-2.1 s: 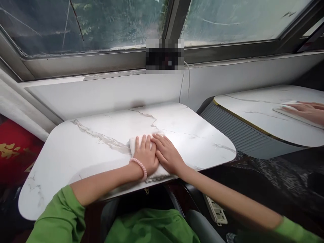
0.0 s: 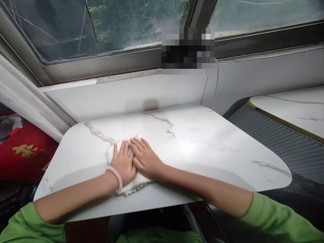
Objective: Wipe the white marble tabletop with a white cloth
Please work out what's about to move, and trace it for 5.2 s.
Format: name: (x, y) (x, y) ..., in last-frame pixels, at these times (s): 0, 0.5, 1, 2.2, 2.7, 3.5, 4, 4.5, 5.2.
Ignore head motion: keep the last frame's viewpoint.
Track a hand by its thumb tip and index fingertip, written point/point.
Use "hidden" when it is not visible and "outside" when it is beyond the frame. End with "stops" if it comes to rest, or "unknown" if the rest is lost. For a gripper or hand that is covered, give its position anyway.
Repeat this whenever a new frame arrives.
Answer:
folded white cloth: (129, 167) (117, 126) (117, 137) (100, 131) (94, 156) (68, 171) (86, 133) (84, 139) (76, 197)
left hand: (135, 162)/(134, 145) (119, 123)/(120, 117) (120, 135)/(120, 127) (99, 125)/(103, 123) (94, 151)/(98, 140) (67, 163)/(72, 150) (86, 128)/(90, 125) (88, 133)/(91, 127) (72, 191)/(75, 171)
right hand: (133, 157)/(128, 144) (120, 120)/(117, 117) (120, 132)/(117, 126) (100, 123)/(98, 123) (93, 148)/(92, 140) (65, 161)/(64, 153) (86, 126)/(84, 125) (88, 130)/(85, 129) (70, 186)/(66, 175)

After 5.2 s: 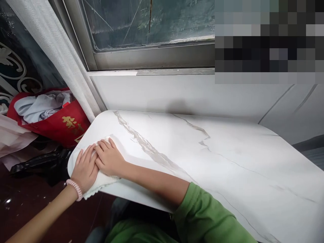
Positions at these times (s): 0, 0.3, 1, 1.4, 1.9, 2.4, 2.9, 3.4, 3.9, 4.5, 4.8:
folded white cloth: (98, 169) (102, 152) (123, 121) (122, 143) (121, 178) (135, 130) (140, 123) (153, 159) (166, 183) (163, 123) (164, 124)
left hand: (96, 163)/(100, 148) (103, 146)/(106, 135) (125, 117)/(128, 114) (123, 138)/(127, 130) (120, 174)/(128, 154) (137, 126)/(138, 119) (143, 119)/(144, 114) (158, 156)/(159, 142) (172, 180)/(176, 158) (167, 119)/(169, 114) (167, 120)/(170, 115)
right hand: (95, 158)/(93, 148) (102, 142)/(100, 136) (126, 114)/(124, 113) (125, 135)/(122, 129) (121, 170)/(118, 154) (138, 123)/(133, 120) (144, 116)/(140, 114) (158, 151)/(152, 141) (170, 172)/(161, 153) (168, 116)/(163, 114) (170, 118)/(164, 115)

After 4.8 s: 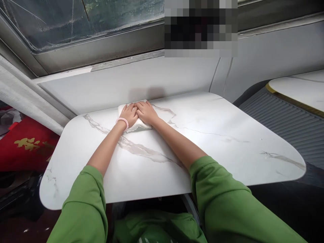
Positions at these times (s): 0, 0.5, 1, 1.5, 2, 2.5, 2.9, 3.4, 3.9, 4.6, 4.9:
folded white cloth: (136, 117) (171, 158) (174, 146) (156, 111) (159, 113) (219, 156) (232, 157) (190, 113) (182, 105) (250, 151) (261, 152)
left hand: (137, 113)/(139, 107) (180, 153)/(173, 136) (182, 142)/(178, 128) (159, 104)/(159, 101) (163, 107)/(163, 102) (233, 152)/(220, 134) (247, 154)/(235, 134) (194, 106)/(193, 99) (187, 98)/(185, 94) (267, 146)/(253, 129) (285, 147)/(271, 127)
right hand: (138, 110)/(134, 109) (176, 147)/(165, 138) (178, 136)/(169, 129) (159, 102)/(154, 101) (163, 105)/(157, 103) (224, 143)/(211, 134) (236, 144)/(221, 134) (193, 103)/(184, 101) (188, 96)/(180, 94) (259, 140)/(240, 129) (275, 138)/(251, 127)

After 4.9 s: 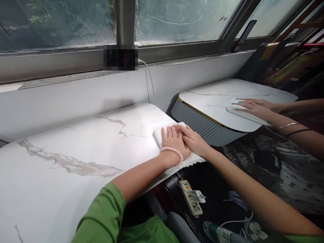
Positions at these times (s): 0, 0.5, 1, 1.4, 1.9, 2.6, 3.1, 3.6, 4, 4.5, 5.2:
folded white cloth: (178, 146) (159, 122) (144, 112) (144, 113) (170, 145) (144, 134) (131, 118) (132, 123) (140, 148) (144, 169) (113, 129)
left hand: (186, 140)/(179, 128) (163, 117)/(159, 110) (147, 106)/(146, 103) (148, 108)/(146, 104) (179, 140)/(174, 130) (149, 128)/(149, 120) (133, 112)/(133, 107) (135, 119)/(134, 114) (144, 147)/(145, 135) (150, 166)/(148, 150) (114, 125)/(114, 118)
right hand: (181, 136)/(171, 130) (161, 115)/(154, 113) (146, 105)/(141, 103) (147, 107)/(141, 105) (177, 137)/(167, 130) (148, 126)/(142, 123) (133, 110)/(128, 109) (135, 118)/(130, 115) (144, 142)/(139, 135) (147, 160)/(139, 151) (113, 122)/(109, 119)

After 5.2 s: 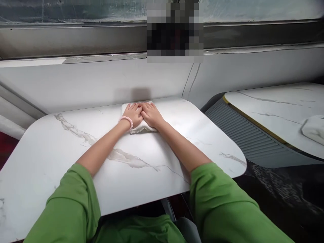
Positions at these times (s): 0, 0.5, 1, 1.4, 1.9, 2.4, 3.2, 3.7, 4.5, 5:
folded white cloth: (140, 118) (137, 115) (136, 151) (135, 170) (113, 121) (112, 121) (104, 181) (92, 122) (77, 180) (57, 174)
left hand: (142, 114)/(143, 107) (139, 110)/(140, 105) (140, 146)/(140, 133) (140, 168)/(139, 148) (115, 115)/(117, 107) (113, 115)/(114, 109) (102, 167)/(104, 150) (91, 115)/(93, 108) (76, 170)/(81, 154) (58, 164)/(64, 147)
right hand: (142, 111)/(138, 107) (140, 108)/(136, 104) (140, 142)/(134, 132) (136, 162)/(128, 150) (114, 111)/(111, 111) (115, 112)/(109, 111) (109, 170)/(98, 150) (94, 115)/(92, 108) (77, 175)/(72, 157) (58, 170)/(54, 152)

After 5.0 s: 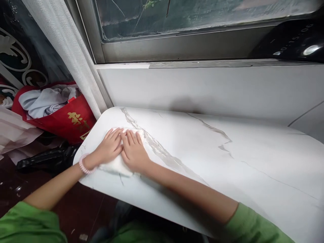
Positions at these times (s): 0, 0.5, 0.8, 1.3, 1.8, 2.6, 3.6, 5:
folded white cloth: (119, 152) (119, 117) (119, 117) (101, 156) (100, 157) (120, 118) (128, 185) (141, 126)
left hand: (122, 144)/(128, 132) (120, 109)/(126, 107) (118, 111)/(123, 107) (99, 149)/(106, 137) (98, 149)/(104, 137) (120, 111)/(125, 107) (125, 174)/(134, 156) (143, 119)/(146, 115)
right hand: (121, 149)/(121, 134) (118, 115)/(120, 104) (118, 115)/(118, 105) (100, 156)/(97, 139) (95, 156)/(97, 137) (120, 114)/(120, 105) (125, 180)/(121, 157) (143, 122)/(141, 112)

